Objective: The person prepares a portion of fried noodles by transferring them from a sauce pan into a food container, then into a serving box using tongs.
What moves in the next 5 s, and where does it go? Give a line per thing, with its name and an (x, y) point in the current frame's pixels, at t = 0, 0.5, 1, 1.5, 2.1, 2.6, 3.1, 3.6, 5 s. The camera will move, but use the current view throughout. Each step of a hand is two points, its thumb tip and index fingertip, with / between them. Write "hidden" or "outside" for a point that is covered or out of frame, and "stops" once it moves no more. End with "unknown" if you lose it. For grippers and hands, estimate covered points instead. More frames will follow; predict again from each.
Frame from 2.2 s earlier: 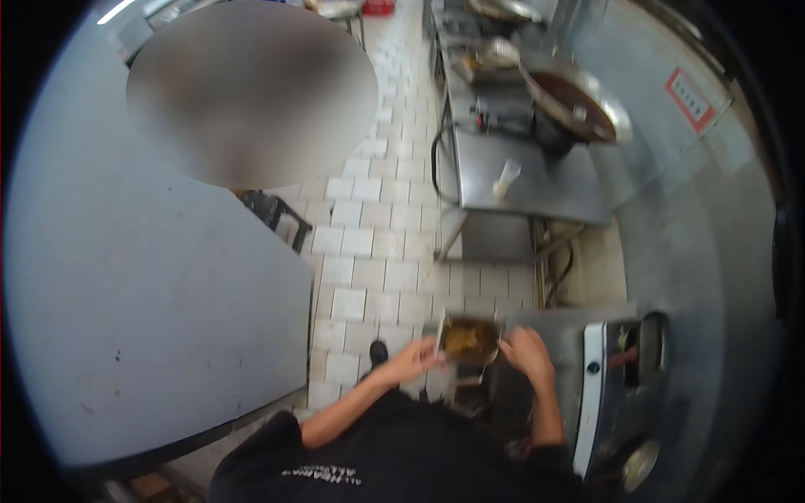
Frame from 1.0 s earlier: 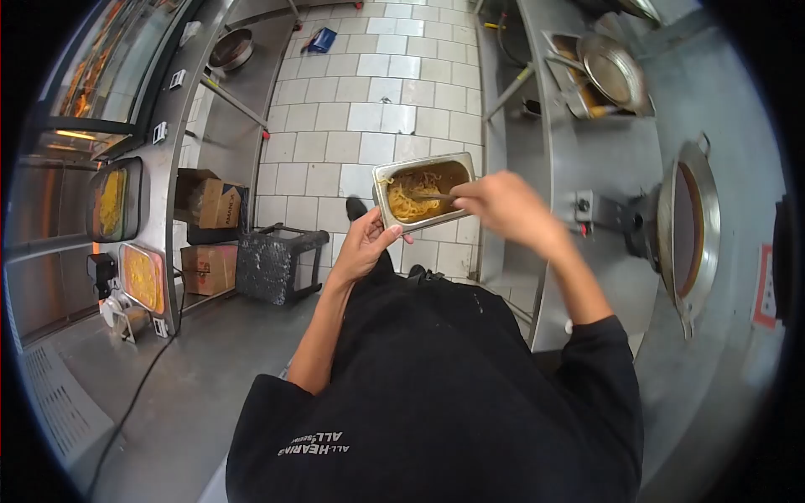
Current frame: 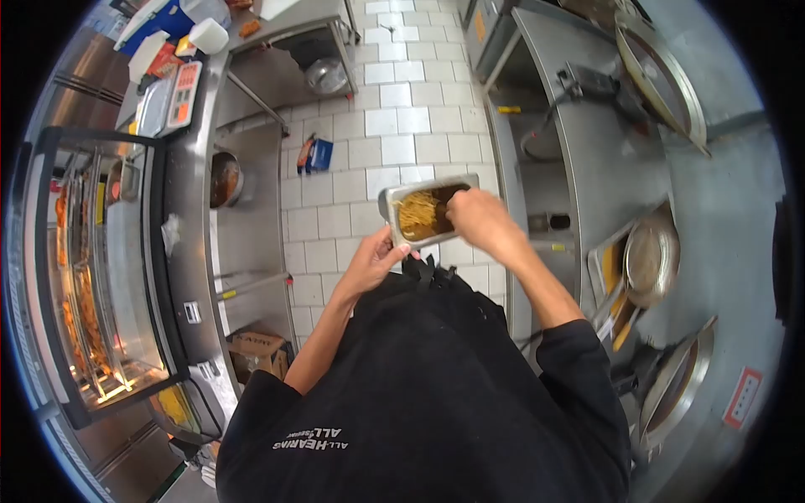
rectangular steel food pan: (433, 210) (391, 44) outside outside outside stops
metal tongs: (444, 207) (408, 37) outside outside outside outside outside hidden hidden
portion of fried noodles: (419, 213) (386, 46) outside outside outside stops
left hand: (407, 246)/(414, 232) (382, 70)/(386, 66) outside outside outside outside outside outside outside
right hand: (460, 212)/(463, 217) (418, 37)/(424, 42) outside outside outside outside outside outside outside

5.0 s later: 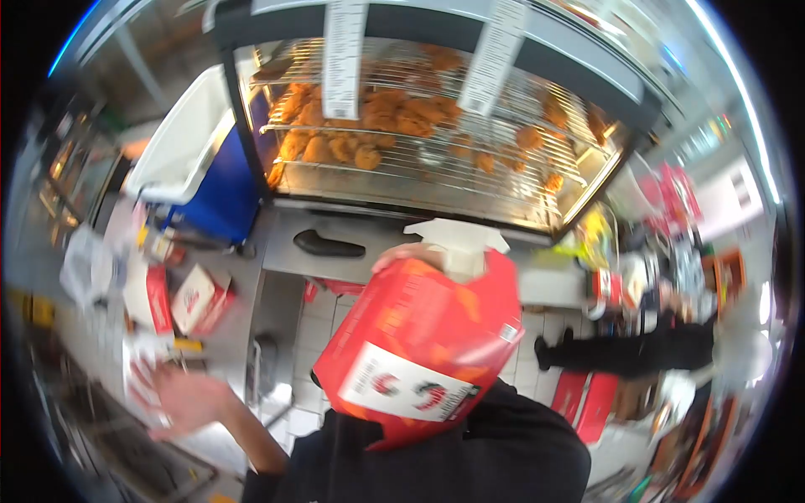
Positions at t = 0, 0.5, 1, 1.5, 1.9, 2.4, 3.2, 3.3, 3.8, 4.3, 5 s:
rectangular steel food pan: (184, 368) (184, 368) (184, 368) (184, 368) (184, 368) (184, 368) (174, 373) (175, 376) (185, 398) (186, 398) (170, 400)
metal tongs: hidden hidden hidden hidden hidden hidden (176, 367) (175, 367) (183, 393) (180, 379) (161, 399)
portion of fried noodles: (171, 373) (171, 373) (171, 373) (171, 373) (171, 373) (171, 373) (175, 375) (177, 378) (184, 404) (183, 401) (165, 409)
red and white takeaway box: (421, 346) (302, 359) (444, 356) (473, 378) (447, 396) (353, 415) (224, 327) stops
left hand: (164, 431)/(143, 375) (265, 373)/(259, 355) (391, 350)/(390, 329) (452, 360)/(447, 343) (410, 389)/(395, 369) (322, 418)/(311, 400) (162, 393)/(165, 390) (168, 395)/(171, 395) (189, 420)/(191, 416) (188, 422)/(188, 416) (172, 421)/(174, 422)
right hand: (442, 355)/(434, 322) (336, 342)/(333, 325) (478, 341)/(469, 325) (498, 370)/(484, 356) (479, 371)/(461, 361) (388, 386)/(374, 381) (249, 304)/(255, 303) (249, 305)/(256, 298) (186, 388)/(177, 381) (178, 379)/(178, 378) (161, 397)/(161, 394)

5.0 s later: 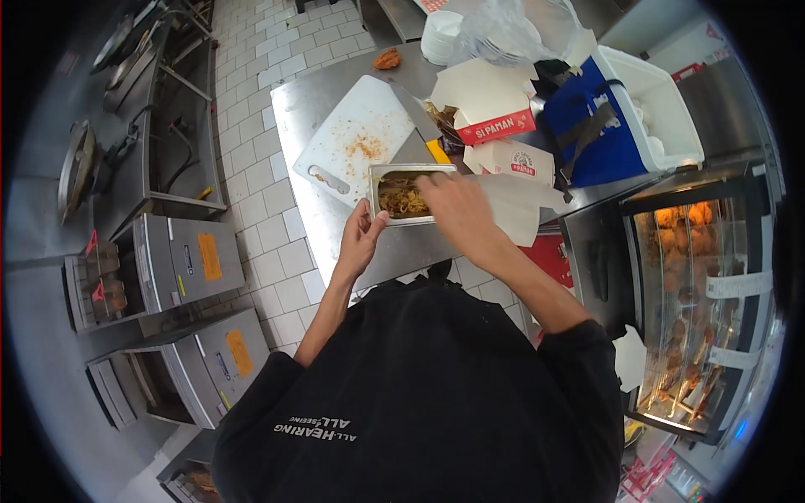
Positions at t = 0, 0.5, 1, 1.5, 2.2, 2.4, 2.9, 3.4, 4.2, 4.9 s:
rectangular steel food pan: (410, 195) (419, 192) (442, 202) (493, 207) (514, 211) (510, 207) (498, 207) (490, 204) (506, 204) (506, 204)
metal tongs: (418, 189) (435, 191) (451, 193) (526, 237) (533, 220) (552, 226) (525, 213) (535, 203) (521, 205) (522, 212)
portion of fried noodles: (405, 201) (436, 191) (448, 209) (527, 217) (544, 214) (549, 212) (527, 209) (530, 208) (526, 215) (548, 209)
left hand: (386, 214)/(384, 216) (394, 211)/(389, 214) (414, 218)/(402, 225) (484, 239)/(473, 244) (504, 237)/(495, 243) (502, 234)/(495, 241) (495, 232)/(488, 238) (488, 228)/(480, 235) stops
right hand: (436, 197)/(438, 194) (452, 196)/(454, 194) (462, 211)/(462, 203) (534, 255)/(541, 244) (541, 229)/(544, 232) (561, 237)/(564, 238) (535, 230)/(535, 226) (550, 218)/(545, 214) (528, 214)/(527, 202) (534, 224)/(529, 223)

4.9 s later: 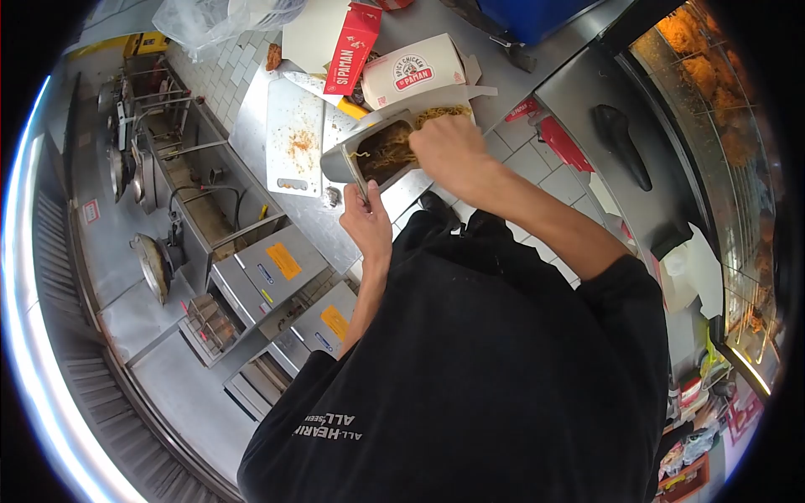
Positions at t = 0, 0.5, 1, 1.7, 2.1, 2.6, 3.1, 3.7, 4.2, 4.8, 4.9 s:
rectangular steel food pan: (375, 151) (372, 150) (362, 152) (360, 157) (353, 167) (340, 181) (332, 190) (316, 170) (320, 157) stops
metal tongs: (404, 145) (409, 143) (391, 143) (454, 127) (454, 122) (433, 128) (342, 181) (308, 164) (308, 147) stops
portion of fried noodles: (440, 116) (440, 116) (440, 116) (435, 131) (427, 132) (408, 142) (386, 155) (386, 155) (435, 144) (538, 273) (570, 299)
red and white takeaway box: (438, 116) (438, 116) (438, 116) (438, 116) (438, 116) (438, 116) (438, 116) (438, 116) (446, 137) (541, 267) (571, 294)
left hand: (370, 183)/(367, 196) (367, 181)/(364, 200) (358, 185)/(356, 202) (341, 191)/(342, 200) (332, 205)/(332, 213) (318, 217)/(318, 223) (311, 224)/(313, 229) (309, 210)/(309, 198) (327, 202)/(334, 193) (505, 243)/(519, 227) (551, 274)/(562, 256)
right hand: (428, 149)/(428, 148) (427, 151)/(428, 137) (409, 156)/(408, 158) (473, 133)/(472, 124) (467, 135)/(462, 116) (439, 142)/(435, 124) (348, 197)/(347, 173) (451, 151)/(474, 138) (487, 145)/(496, 143) (579, 306)/(579, 284) (600, 328)/(600, 307)

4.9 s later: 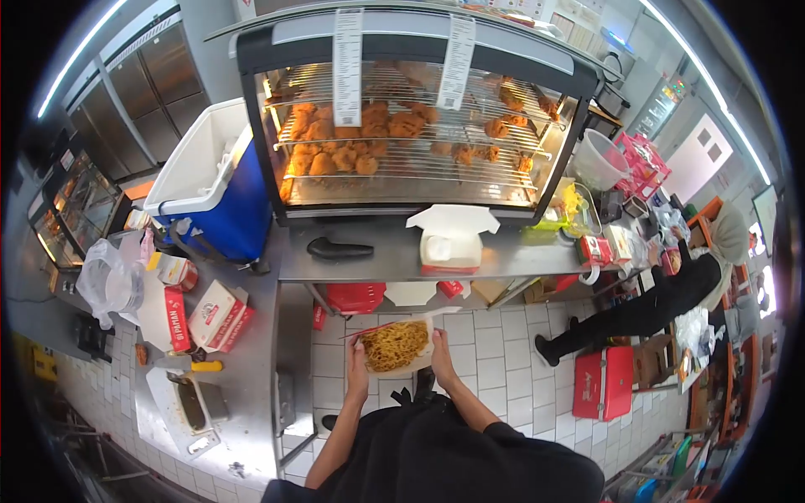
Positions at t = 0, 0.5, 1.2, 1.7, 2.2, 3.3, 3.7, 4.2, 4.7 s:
portion of fried noodles: (395, 345) (532, 271) (524, 245) stops
red and white takeaway box: (396, 343) (532, 267) (528, 240) stops
clear plastic glove: hidden hidden hidden (534, 22) (544, 35) (546, 18) (546, 15) (551, 2) outside
left hand: (355, 344)/(360, 334) (450, 305)/(453, 306) (353, 348)/(362, 368) (338, 315)/(341, 325) (462, 119)/(468, 118) (540, 12)/(535, 11) (543, 2)/(538, 0) outside outside
right hand: (441, 331)/(431, 328) (565, 272)/(559, 272) (489, 255)/(488, 265) (536, 18)/(537, 15) (538, 29)/(539, 28) (549, 2)/outside (548, 6)/(546, 8) (543, 31)/(541, 31) (612, 15)/outside

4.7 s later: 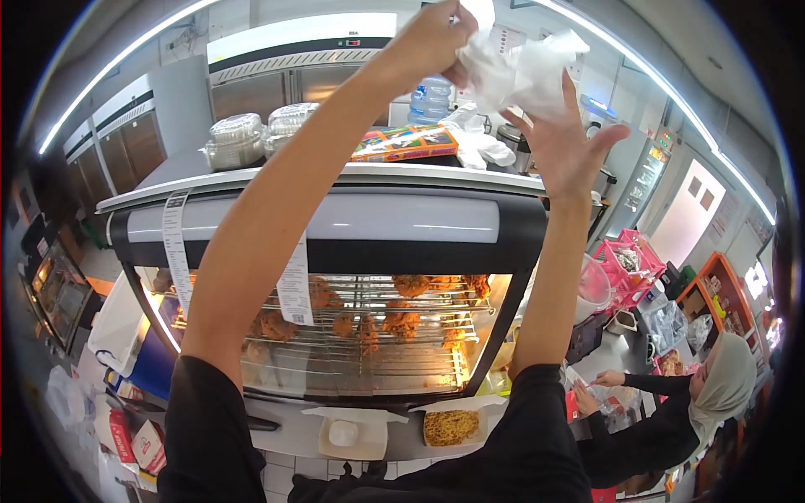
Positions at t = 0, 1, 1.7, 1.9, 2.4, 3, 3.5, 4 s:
clear plastic glove: (518, 73) (269, 465) (271, 497) outside outside outside outside outside
left hand: (474, 27)/(472, 35) (220, 421)/(230, 426) outside outside outside outside outside outside
right hand: (567, 104)/(543, 64) (277, 477)/(295, 444) outside outside outside outside outside outside

